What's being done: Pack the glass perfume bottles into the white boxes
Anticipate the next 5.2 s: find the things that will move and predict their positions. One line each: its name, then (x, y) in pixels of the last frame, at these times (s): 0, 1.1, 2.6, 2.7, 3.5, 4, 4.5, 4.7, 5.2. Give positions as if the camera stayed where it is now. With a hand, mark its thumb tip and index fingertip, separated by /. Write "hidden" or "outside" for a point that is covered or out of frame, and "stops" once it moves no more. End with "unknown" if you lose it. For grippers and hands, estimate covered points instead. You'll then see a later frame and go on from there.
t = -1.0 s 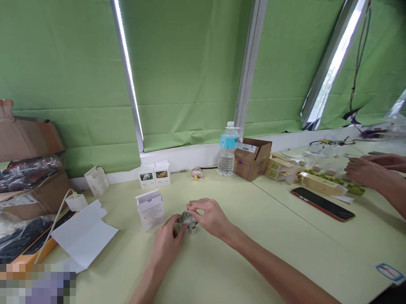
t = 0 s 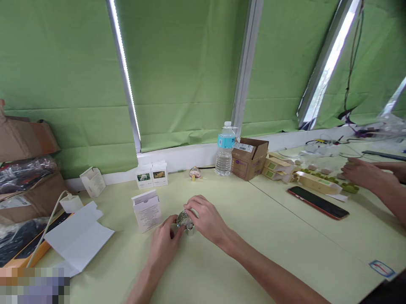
silver perfume cap: hidden hidden (187, 211) (187, 211) (193, 210) (205, 208) (197, 213) (197, 213) (192, 220)
white perfume box with white flower picture: (147, 212) (147, 212) (147, 212) (147, 212) (152, 213) (180, 223) (183, 226) stops
left hand: (184, 226)/(181, 222) (179, 223)/(179, 220) (183, 232)/(183, 224) (184, 232)/(182, 221) (145, 216)/(146, 209) (171, 232)/(179, 226) (174, 232)/(175, 223) (175, 233)/(175, 219) (178, 236)/(178, 219)
right hand: (189, 209)/(185, 213) (185, 230)/(191, 226) (187, 212)/(190, 219) (187, 213)/(190, 219) (189, 222)/(194, 220) (196, 219)/(194, 207) (194, 223)/(189, 211) (194, 224)/(188, 210) (191, 230)/(186, 219)

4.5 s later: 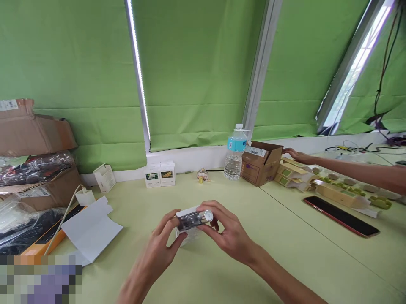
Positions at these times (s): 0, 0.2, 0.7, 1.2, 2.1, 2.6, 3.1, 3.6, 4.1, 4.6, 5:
silver perfume cap: (206, 216) (206, 216) (201, 223) (201, 224) (192, 224) (191, 220) hidden hidden hidden hidden hidden
left hand: (181, 234)/(183, 225) (182, 234)/(182, 220) (185, 237)/(186, 220) (186, 237)/(187, 221) (181, 235)/(186, 216) (182, 230)/(189, 218) (180, 222)/(178, 217) (179, 223)/(180, 213) (181, 225)/(184, 216) (179, 223)/(183, 216) (180, 220)/(182, 214)
right hand: (203, 226)/(198, 213) (202, 227)/(196, 212) (199, 233)/(194, 221) (200, 232)/(194, 216) (198, 234)/(190, 227) (207, 229)/(197, 217) (207, 217)/(203, 200) (200, 230)/(189, 216) stops

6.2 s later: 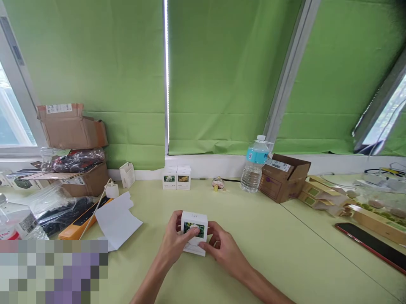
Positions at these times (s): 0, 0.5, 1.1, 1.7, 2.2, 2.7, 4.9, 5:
white perfume box with white flower picture: (193, 233) (173, 201) (170, 182) stops
white perfume box with printed text: (127, 175) (127, 175) (127, 175) (125, 172) (134, 178) (170, 201) (185, 205) (185, 205)
left hand: (197, 226)/(190, 217) (148, 207)/(157, 212) (157, 205)/(166, 216) unknown
right hand: (201, 242)/(201, 227) (178, 206)/(180, 197) (168, 199)/(171, 195) (120, 178)/(122, 173) (140, 177)/(132, 176) (164, 223)/(156, 214) (218, 182)/(220, 180) (218, 182)/(221, 180)

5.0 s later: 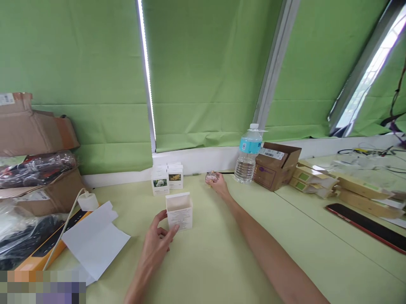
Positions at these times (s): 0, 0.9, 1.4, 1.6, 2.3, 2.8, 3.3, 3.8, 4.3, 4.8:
white perfume box with printed text: (180, 212) (172, 216) (172, 216) (172, 216) (172, 216) (172, 216) (172, 216) (179, 216) (190, 249) (186, 249)
white cardboard insert: (96, 241) (90, 234) (111, 209) (155, 219) (195, 226) (200, 234) (209, 238) (217, 215) (204, 215) (193, 203)
left hand: (177, 223)/(169, 212) (113, 247)/(118, 247) (131, 220)/(138, 217) (183, 239)/(188, 234) outside/(235, 300) (196, 242)/(194, 221) (194, 239)/(195, 231) (178, 221)/(174, 204) (184, 239)/(186, 220) (178, 241)/(174, 225)
right hand: (212, 177)/(215, 174) (219, 188)/(225, 185) (200, 244)/(195, 230) (196, 264)/(187, 236) (216, 243)/(206, 227) (215, 242)/(199, 239) (215, 239)/(207, 231) (227, 217)/(221, 215) (212, 218)/(207, 216) (199, 206)/(196, 196)

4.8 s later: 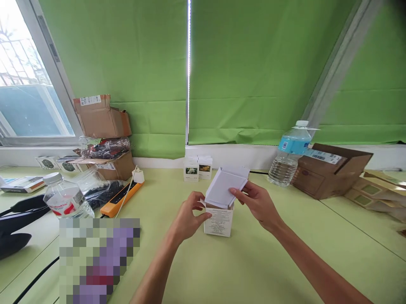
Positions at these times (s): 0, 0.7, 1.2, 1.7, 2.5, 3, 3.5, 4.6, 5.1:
white perfume box with printed text: (218, 220) (219, 220) (220, 219) (221, 218) (198, 194) stops
white cardboard insert: (226, 187) (223, 197) (220, 203) (220, 205) (197, 185) stops
glass perfume bottle with gold neck: (242, 174) (242, 174) (242, 174) (242, 174) (242, 174) (241, 174) (241, 178) (223, 224) (218, 219)
gold perfume cap: (240, 180) (240, 180) (240, 180) (240, 180) (240, 180) hidden hidden (236, 238) (236, 239)
left hand: (211, 214)/(208, 202) (211, 214)/(208, 205) (211, 214)/(208, 202) (211, 214)/(208, 200) (197, 205)/(192, 196) (195, 203)/(191, 195) (196, 202)/(192, 195) (221, 230)/(218, 219) (217, 222)/(214, 216)
right hand: (232, 190)/(228, 183) (231, 197)/(228, 182) (231, 204)/(224, 195) (229, 213)/(222, 215) (252, 186)/(254, 180) (241, 173)/(244, 171) (240, 177)/(241, 174) (224, 239)/(223, 211) (233, 229)/(227, 226)

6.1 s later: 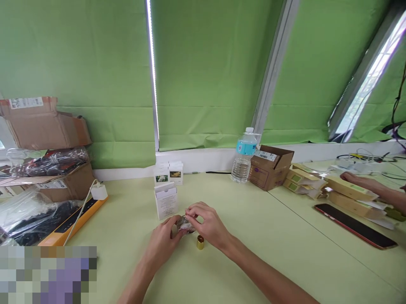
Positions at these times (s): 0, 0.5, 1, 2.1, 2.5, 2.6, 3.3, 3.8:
gold perfume cap: (200, 242) (200, 242) (200, 242) (200, 242) (204, 230) (207, 217) (189, 216) (188, 214)
right hand: (188, 215)/(188, 220) (189, 215)/(187, 223) (189, 215)/(188, 225) (193, 217)/(196, 222) (204, 231)/(202, 235) (202, 217)/(199, 216) (189, 217)/(183, 213) (190, 224)/(187, 206)

